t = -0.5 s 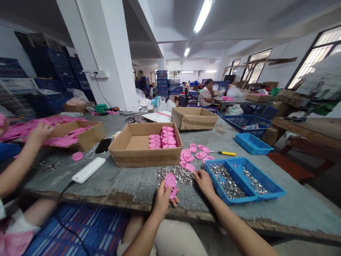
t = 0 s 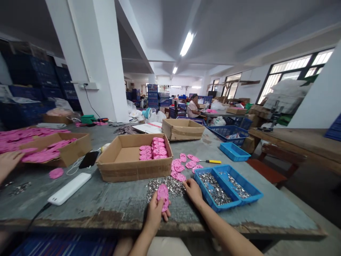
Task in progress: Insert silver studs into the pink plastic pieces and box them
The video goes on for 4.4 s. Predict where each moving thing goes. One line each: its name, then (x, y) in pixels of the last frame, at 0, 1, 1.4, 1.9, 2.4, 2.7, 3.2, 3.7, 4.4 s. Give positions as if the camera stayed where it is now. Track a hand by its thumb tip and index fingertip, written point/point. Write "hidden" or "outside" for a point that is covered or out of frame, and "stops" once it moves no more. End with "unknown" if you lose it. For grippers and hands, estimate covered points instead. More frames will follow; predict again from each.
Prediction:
left hand: (165, 195)/(164, 192) (167, 195)/(164, 192) (166, 196)/(164, 195) (163, 195)/(163, 194) (164, 194)/(165, 193) (169, 191)/(167, 189) (173, 197)/(165, 192) (169, 199)/(162, 196) (167, 197)/(160, 194)
right hand: (184, 180)/(184, 186) (184, 180)/(183, 185) (187, 184)/(185, 185) (188, 188)/(187, 190) (187, 183)/(186, 185) (183, 182)/(183, 185) (173, 194)/(175, 198) (165, 195)/(169, 203) (166, 202)/(166, 203)

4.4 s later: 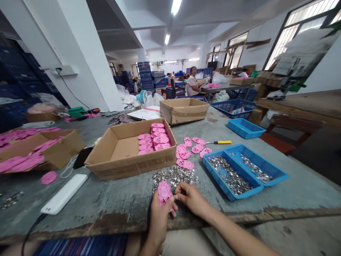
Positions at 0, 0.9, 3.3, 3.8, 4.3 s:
right hand: (176, 196)/(175, 197) (175, 200)/(176, 202) (111, 57)/(97, 28) (104, 39)/(90, 4) (129, 128)/(121, 127)

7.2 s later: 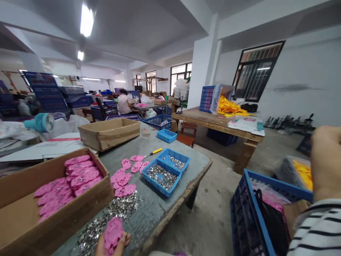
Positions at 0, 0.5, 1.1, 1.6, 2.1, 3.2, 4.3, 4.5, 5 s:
pink plastic piece: hidden (116, 234) (110, 225) (104, 242) (95, 250) (99, 249) outside (96, 255) (105, 249)

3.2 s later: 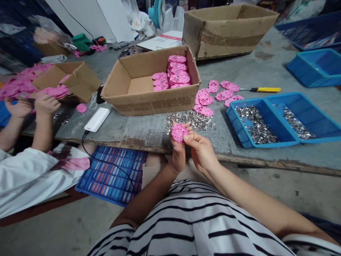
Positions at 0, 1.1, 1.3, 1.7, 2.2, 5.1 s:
left hand: (176, 144)/(181, 125) (180, 137)/(177, 128) (181, 138)/(179, 130) (185, 142)/(183, 131) (189, 140)/(185, 131) unknown
right hand: (183, 137)/(187, 143) (212, 126)/(215, 130) (214, 129)/(214, 126) (216, 129)/(214, 129) (217, 126)/(215, 129) unknown

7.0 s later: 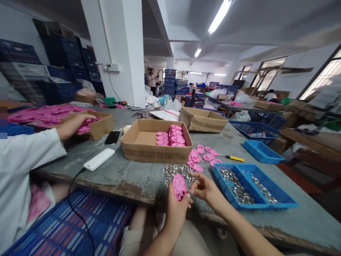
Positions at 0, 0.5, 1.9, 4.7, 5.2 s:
right hand: (187, 191)/(189, 176) (185, 192)/(185, 182) (181, 187)/(187, 193) (183, 185)/(186, 191) (181, 184)/(185, 190)

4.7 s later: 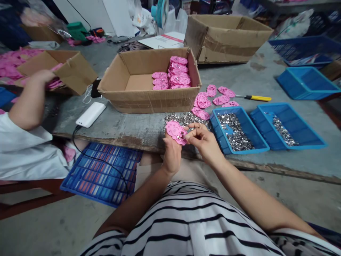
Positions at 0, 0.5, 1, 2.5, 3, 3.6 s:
right hand: (184, 136)/(187, 141) (181, 135)/(186, 141) (181, 136)/(188, 141) (258, 134)/(257, 137) (260, 131)/(260, 133) (260, 129)/(264, 132)

